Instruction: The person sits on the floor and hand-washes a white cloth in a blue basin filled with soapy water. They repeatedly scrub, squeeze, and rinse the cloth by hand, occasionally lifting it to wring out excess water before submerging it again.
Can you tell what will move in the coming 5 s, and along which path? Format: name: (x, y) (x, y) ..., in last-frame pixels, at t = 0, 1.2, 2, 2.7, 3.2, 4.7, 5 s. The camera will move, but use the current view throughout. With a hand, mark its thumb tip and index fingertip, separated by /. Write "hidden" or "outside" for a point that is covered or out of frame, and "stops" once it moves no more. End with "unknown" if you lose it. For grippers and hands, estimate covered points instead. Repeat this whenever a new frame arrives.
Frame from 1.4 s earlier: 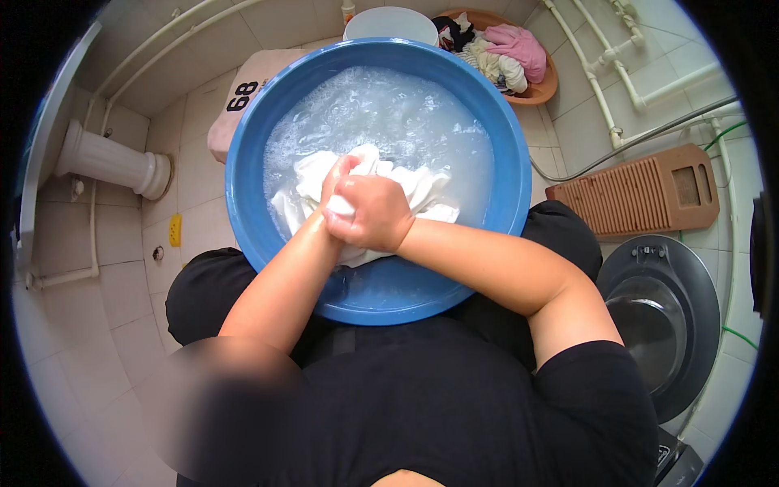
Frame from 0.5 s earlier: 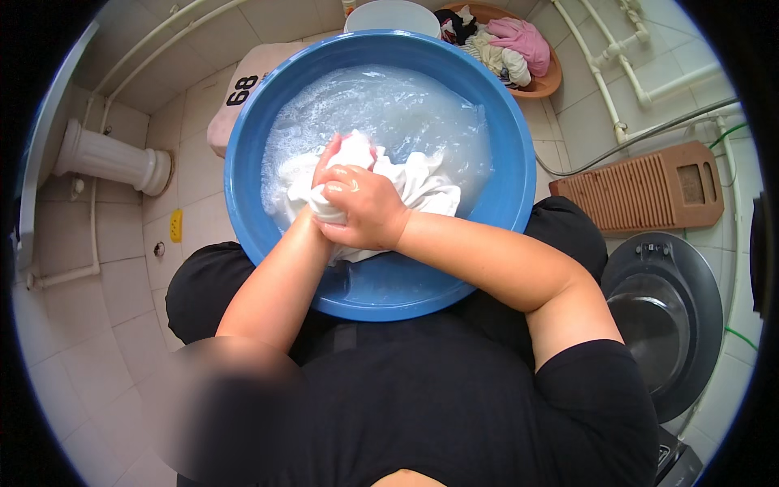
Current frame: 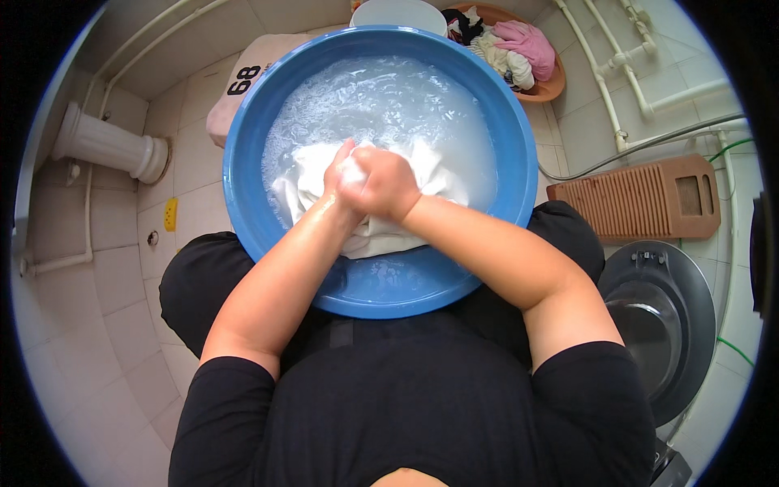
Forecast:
white T-shirt: (370, 198) (374, 200) (381, 189) (375, 187) (374, 193) (355, 180) (354, 195)
left hand: (349, 142)/(375, 146) (351, 137)/(372, 144) (336, 139)/(360, 135) (341, 140)/(361, 145) (348, 131)/(366, 141) (341, 132)/(373, 139) (348, 147)/(374, 147)
right hand: (344, 175)/(359, 161) (333, 179)/(349, 166) (415, 116)/(427, 123) (326, 223)/(338, 201) (355, 156)/(360, 146) (324, 236)/(309, 206) (352, 161)/(359, 160)

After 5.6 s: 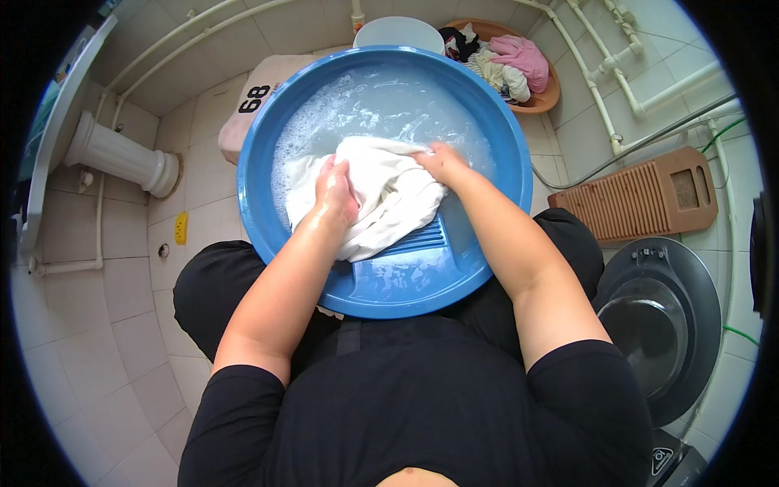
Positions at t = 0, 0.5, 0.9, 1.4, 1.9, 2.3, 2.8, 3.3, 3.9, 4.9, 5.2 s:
white T-shirt: (370, 197) (362, 191) (359, 198) (370, 197) (348, 189) (355, 202) (369, 189) (349, 186) (350, 197) (377, 196) (379, 197)
left hand: (344, 158)/(345, 151) (342, 156)/(373, 156) (345, 173)/(372, 170) (326, 156)/(346, 154) (337, 154)/(358, 153) (345, 161)/(372, 162) (333, 147)/(362, 147) (336, 146)/(367, 154) (356, 164)/(371, 166) (413, 200)/(425, 186) (328, 155)/(323, 143)
right hand: (411, 156)/(425, 149) (321, 230)/(330, 221) (336, 217)/(350, 216) (403, 179)/(412, 146) (336, 226)/(323, 198) (366, 183)/(366, 168) (411, 155)/(431, 135) (344, 220)/(324, 199) (352, 194)/(360, 190) (424, 136)/(434, 133) (385, 181)/(389, 165)

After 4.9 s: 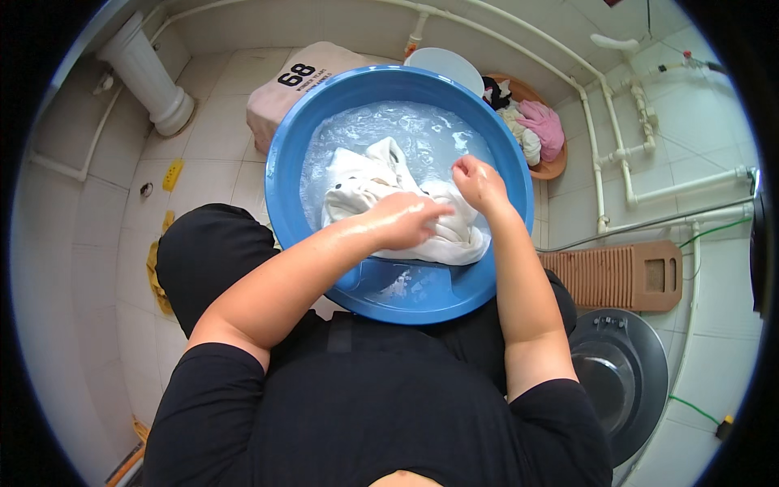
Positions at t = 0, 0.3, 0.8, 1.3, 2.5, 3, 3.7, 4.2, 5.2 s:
white T-shirt: (399, 207) (392, 209) (405, 206) (410, 208) (404, 203) (414, 203) (412, 209) (415, 208) (409, 200)
left hand: (431, 221)/(444, 212) (359, 154)/(357, 141) (382, 158)/(380, 165) (404, 158)/(395, 161) (368, 147)/(367, 148) (370, 137)/(388, 150) (382, 158)/(386, 154) (365, 138)/(388, 145) (387, 163)/(352, 128)
right hand: (452, 168)/(459, 168) (403, 197)/(409, 183) (448, 148)/(448, 145) (428, 169)/(434, 165) (417, 158)/(430, 156) (349, 201)/(355, 180) (418, 151)/(432, 149) (366, 170)/(371, 162) (415, 160)/(436, 146)

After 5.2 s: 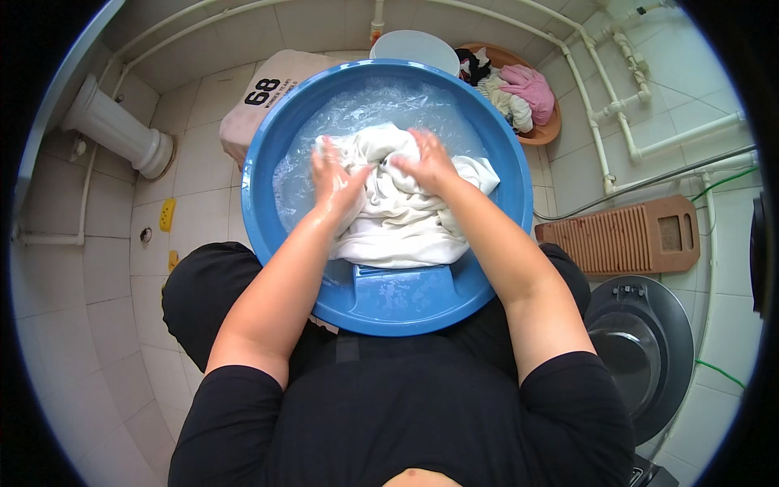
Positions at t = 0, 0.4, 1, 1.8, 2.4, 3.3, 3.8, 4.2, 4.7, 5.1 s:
white T-shirt: (399, 200) (400, 199) (386, 190) (380, 154) (398, 176) (436, 139) (382, 181) (397, 188) (390, 219) (392, 225)
left hand: (368, 167)/(325, 138) (363, 168)/(330, 154) (332, 151)/(303, 138) (340, 196)/(339, 177) (387, 184)/(381, 158) (357, 133)/(392, 129) (301, 161)/(359, 142) (372, 194)/(364, 160) (370, 189)/(389, 188) (365, 192)/(377, 189)
right hand: (397, 156)/(418, 136) (415, 159)/(419, 147) (404, 211)/(407, 168) (422, 169)/(433, 159) (403, 205)/(407, 176) (478, 136)/(463, 122) (406, 211)/(408, 159) (458, 157)/(404, 157) (406, 227)/(410, 209) (402, 228)/(409, 215)

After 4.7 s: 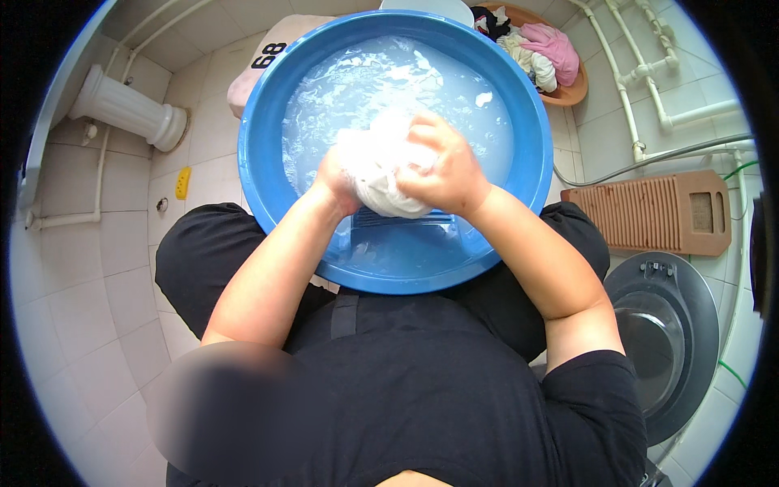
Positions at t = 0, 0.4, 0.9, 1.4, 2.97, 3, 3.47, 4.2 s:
white T-shirt: (387, 166) (391, 173) (397, 167) (375, 160) (388, 164) (385, 164) (418, 166) (420, 210)
left hand: (367, 136)/(389, 135) (362, 139)/(378, 138) (371, 160)/(366, 158) (294, 109)/(301, 104) (407, 200)/(412, 186) (411, 207)/(419, 193) (375, 176)/(356, 155) (367, 161)/(360, 160)
right hand: (399, 171)/(405, 151) (398, 173)/(407, 160) (440, 136)/(437, 138) (454, 143)/(442, 128) (438, 209)/(430, 141) (436, 212)/(427, 148) (481, 125)/(467, 119) (400, 197)/(391, 187)

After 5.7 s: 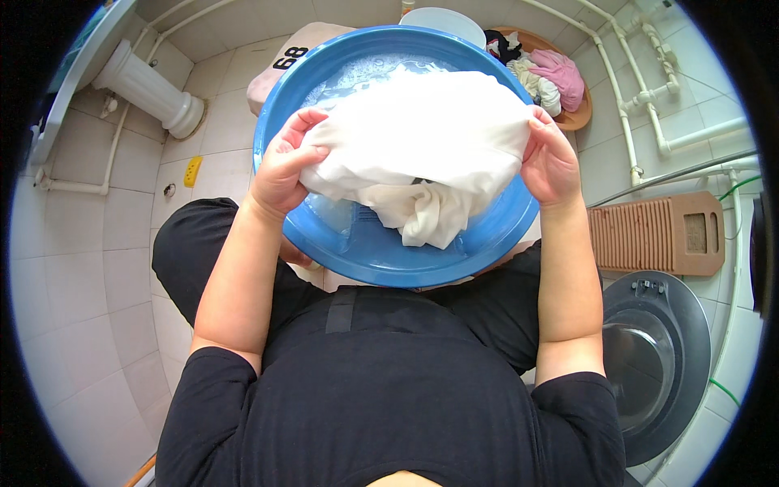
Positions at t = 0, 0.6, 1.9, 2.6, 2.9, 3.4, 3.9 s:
white T-shirt: (416, 149) (410, 180) (407, 12) outside outside (401, 103) (397, 142)
left hand: (325, 152)/(329, 113) (349, 184)/(365, 164) outside unknown
right hand: (536, 124)/(524, 113) (442, 215)/(427, 177) unknown

